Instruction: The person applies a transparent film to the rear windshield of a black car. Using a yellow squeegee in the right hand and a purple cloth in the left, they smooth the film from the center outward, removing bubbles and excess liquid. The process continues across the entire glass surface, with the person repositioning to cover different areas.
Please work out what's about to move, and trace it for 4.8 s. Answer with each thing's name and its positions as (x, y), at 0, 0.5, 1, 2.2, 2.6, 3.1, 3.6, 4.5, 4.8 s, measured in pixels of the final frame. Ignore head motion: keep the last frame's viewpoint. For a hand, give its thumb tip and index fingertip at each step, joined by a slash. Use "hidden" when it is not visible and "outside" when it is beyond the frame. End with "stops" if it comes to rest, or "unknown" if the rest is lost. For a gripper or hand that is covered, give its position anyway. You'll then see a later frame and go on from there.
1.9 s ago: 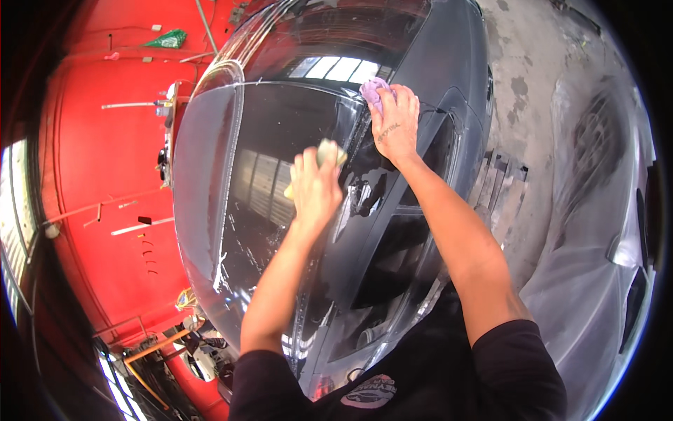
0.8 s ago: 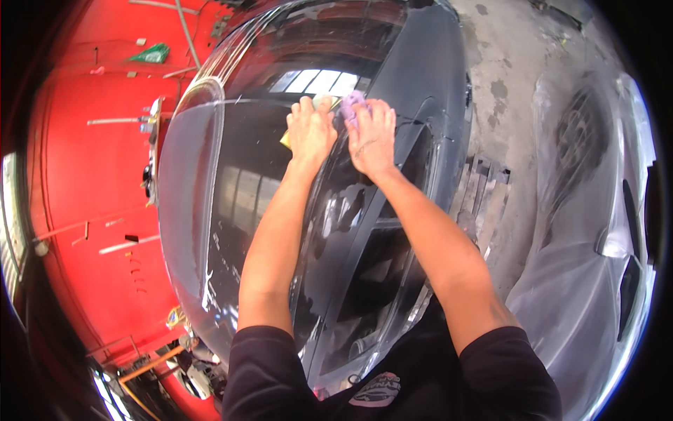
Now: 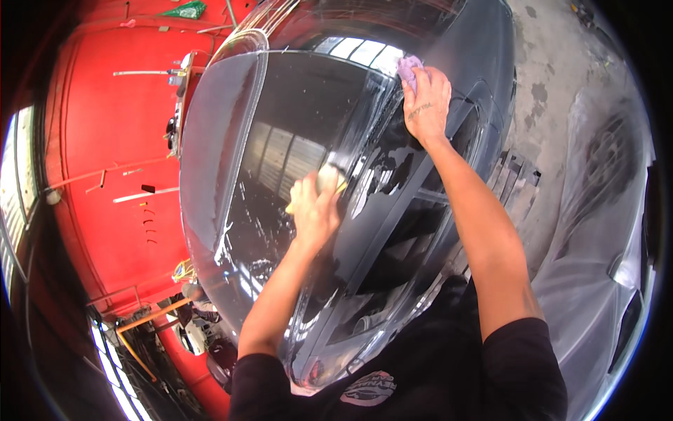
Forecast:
purple cloth: (410, 69) (408, 69) (408, 69) hidden (407, 70) (405, 72) (407, 72) (369, 97) (283, 223)
yellow-gray squeegee block with wrap: (318, 187) (309, 215) (319, 198) (343, 86) (342, 109) (339, 146) (325, 190) (299, 279) (290, 292)
left hand: (333, 192)/(335, 166) (326, 214)/(325, 192) (335, 193)/(335, 168) (358, 86)/(357, 69) (354, 115)/(356, 89) (353, 145)/(358, 119) (339, 191)/(341, 165) (306, 283)/(288, 270) (302, 292)/(272, 284)

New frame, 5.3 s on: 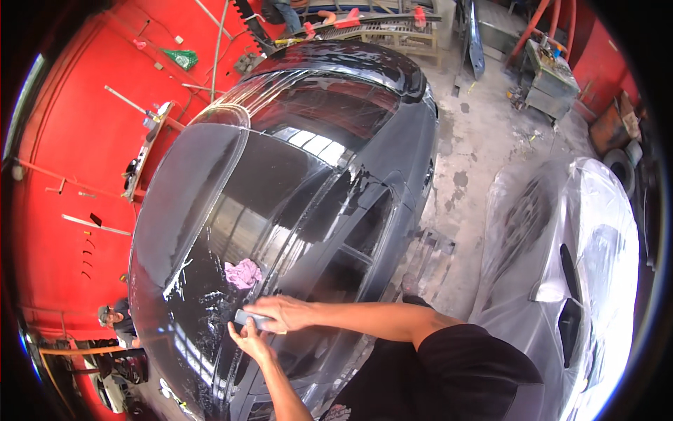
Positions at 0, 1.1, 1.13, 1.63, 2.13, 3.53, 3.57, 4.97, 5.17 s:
purple cloth: (243, 274) (243, 274) (243, 274) (243, 274) (243, 274) (243, 274) (238, 274) (260, 234) (268, 214)
yellow-gray squeegee block with wrap: (252, 319) (280, 345) (280, 345) (278, 347) (288, 338) (461, 273) (460, 272) (452, 194) (403, 148)
left hand: (248, 323)/(227, 324) (266, 350)/(246, 328) (266, 351)/(246, 329) (267, 350)/(243, 331) (274, 341)/(253, 325) (238, 290)/(218, 286) (241, 284)/(221, 281) (269, 241)/(251, 241) (278, 225)/(259, 225)
right hand: (264, 327)/(244, 308) (293, 350)/(275, 341) (293, 350)/(275, 342) (270, 365)/(265, 331) (281, 345)/(274, 318) (456, 279)/(462, 264) (457, 280)/(463, 264) (448, 200)/(451, 189) (402, 157)/(405, 140)

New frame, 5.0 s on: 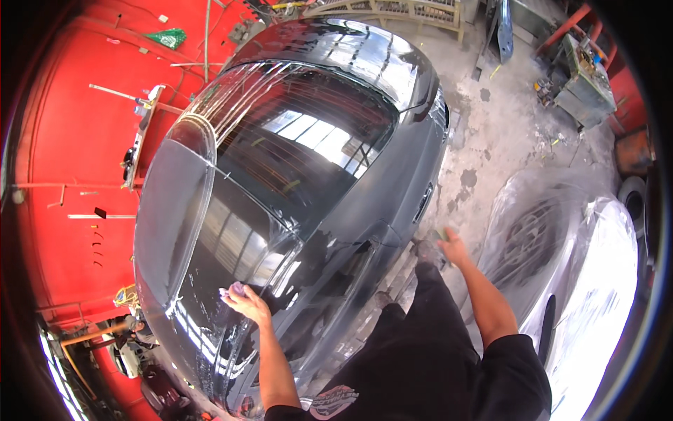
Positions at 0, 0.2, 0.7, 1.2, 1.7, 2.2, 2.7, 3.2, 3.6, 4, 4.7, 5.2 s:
purple cloth: (233, 292) (238, 277) (239, 282) (239, 281) (238, 282) (240, 288) (241, 286) (243, 284) (241, 282) (239, 278) (242, 276) (242, 270)
yellow-gray squeegee block with wrap: (444, 236) (392, 188) (359, 157) (360, 158) (357, 158) (359, 159) (361, 159) (360, 155) (359, 155) (364, 158) (348, 209) (353, 243)
left hand: (245, 287)/(229, 286) (251, 275)/(234, 275) (253, 282)/(236, 283) (253, 280)/(237, 286) (249, 280)/(236, 286) (253, 288)/(237, 287) (257, 284)/(241, 284) (256, 280)/(238, 282) (253, 278)/(236, 279) (251, 274)/(235, 275) (255, 267)/(240, 267) (262, 261)/(245, 259)
right hand: (437, 243)/(445, 227) (389, 200)/(396, 176) (354, 169)/(357, 146) (357, 170)/(359, 147) (352, 170)/(356, 148) (355, 171)/(360, 149) (359, 171)/(363, 149) (355, 165)/(362, 145) (353, 163)/(358, 143) (357, 169)/(363, 148) (348, 217)/(349, 195) (348, 226)/(337, 229)

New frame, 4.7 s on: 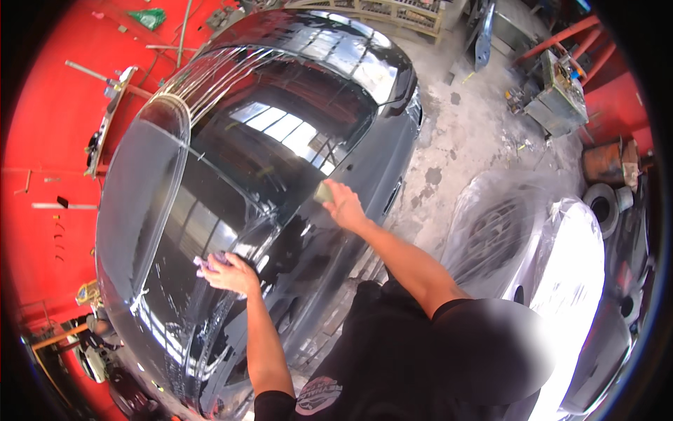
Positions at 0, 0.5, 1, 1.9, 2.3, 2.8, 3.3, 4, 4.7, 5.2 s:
yellow-gray squeegee block with wrap: (327, 194) (334, 226) (297, 252) (285, 277) (281, 300) (274, 304) (271, 310) (273, 307) (289, 309) (296, 289)
left hand: (227, 251)/(211, 251) (235, 245)/(217, 242) (325, 285)/(286, 256) (276, 286)/(272, 276) (265, 300)/(272, 286) (280, 317)/(264, 295) (284, 324)/(262, 295) (281, 320)/(264, 296) (281, 319)/(274, 296) (298, 299)/(288, 278)
right hand: (326, 202)/(328, 180) (331, 208)/(318, 212) (292, 233)/(286, 219) (284, 268)/(279, 249) (295, 306)/(269, 293) (286, 309)/(267, 289) (286, 323)/(264, 309) (294, 323)/(270, 298) (294, 329)/(277, 290) (306, 304)/(292, 273)

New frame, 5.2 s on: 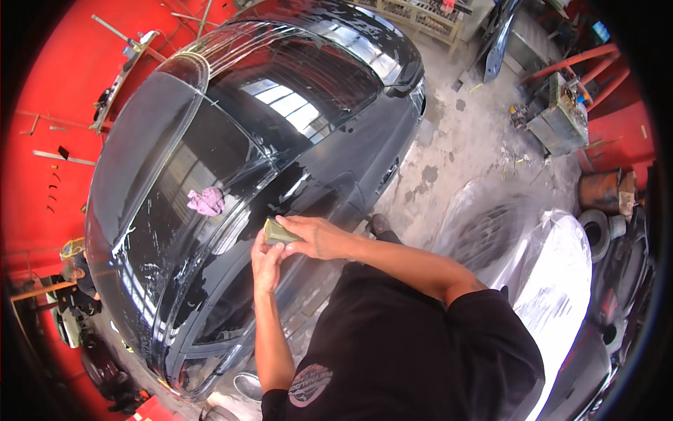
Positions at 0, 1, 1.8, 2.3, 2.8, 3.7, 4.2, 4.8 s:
purple cloth: (206, 201) (182, 261) (184, 261) (184, 263) (183, 259) (184, 268) (184, 268) (181, 279)
yellow-gray squeegee block with wrap: (282, 234) (270, 169) (234, 204) (259, 174) (275, 161) (237, 195) (216, 217) (222, 216)
left hand: (282, 243)/(275, 224) (188, 249)/(176, 251) (188, 251)/(176, 254) (187, 252)/(175, 255) (188, 249)/(177, 252) (187, 261)/(177, 264) (186, 261)/(175, 268) (183, 270)/(174, 275)
right hand: (290, 249)/(279, 217) (286, 173)/(260, 172) (246, 203)/(228, 208) (269, 182)/(248, 185) (287, 169)/(264, 171) (253, 194)/(231, 198) (233, 214)/(212, 219) (243, 213)/(218, 219)

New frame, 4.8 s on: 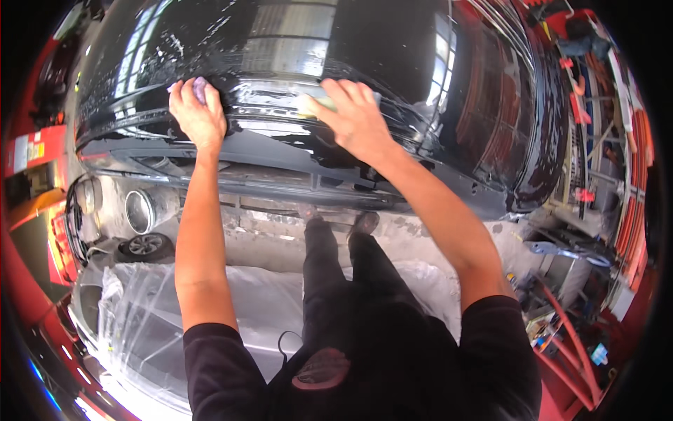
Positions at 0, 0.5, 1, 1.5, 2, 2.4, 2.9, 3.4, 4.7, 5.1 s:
purple cloth: (196, 89) (192, 94) (193, 92) (194, 88) (181, 94) (170, 98) (169, 98) (164, 100) stops
yellow-gray squeegee block with wrap: (324, 100) (355, 119) (434, 139) (433, 140) (403, 119) (329, 88) (304, 85) (280, 79) (223, 82) (255, 86)
left hand: (210, 85)/(194, 78) (206, 87)/(190, 81) (205, 87)/(190, 82) (208, 85)/(193, 80) (192, 88)/(177, 85) (179, 90)/(168, 88) (177, 91)/(159, 90) (169, 95)/(157, 96) (165, 95)/(154, 94) (160, 97)/(152, 99)
right hand: (343, 124)/(320, 100) (366, 140)/(351, 118) (423, 154)/(422, 132) (427, 154)/(428, 132) (404, 131)/(392, 109) (333, 107)/(311, 89) (313, 96)/(280, 83) (295, 91)/(260, 78) (268, 97)/(234, 89) (281, 94)/(239, 87)

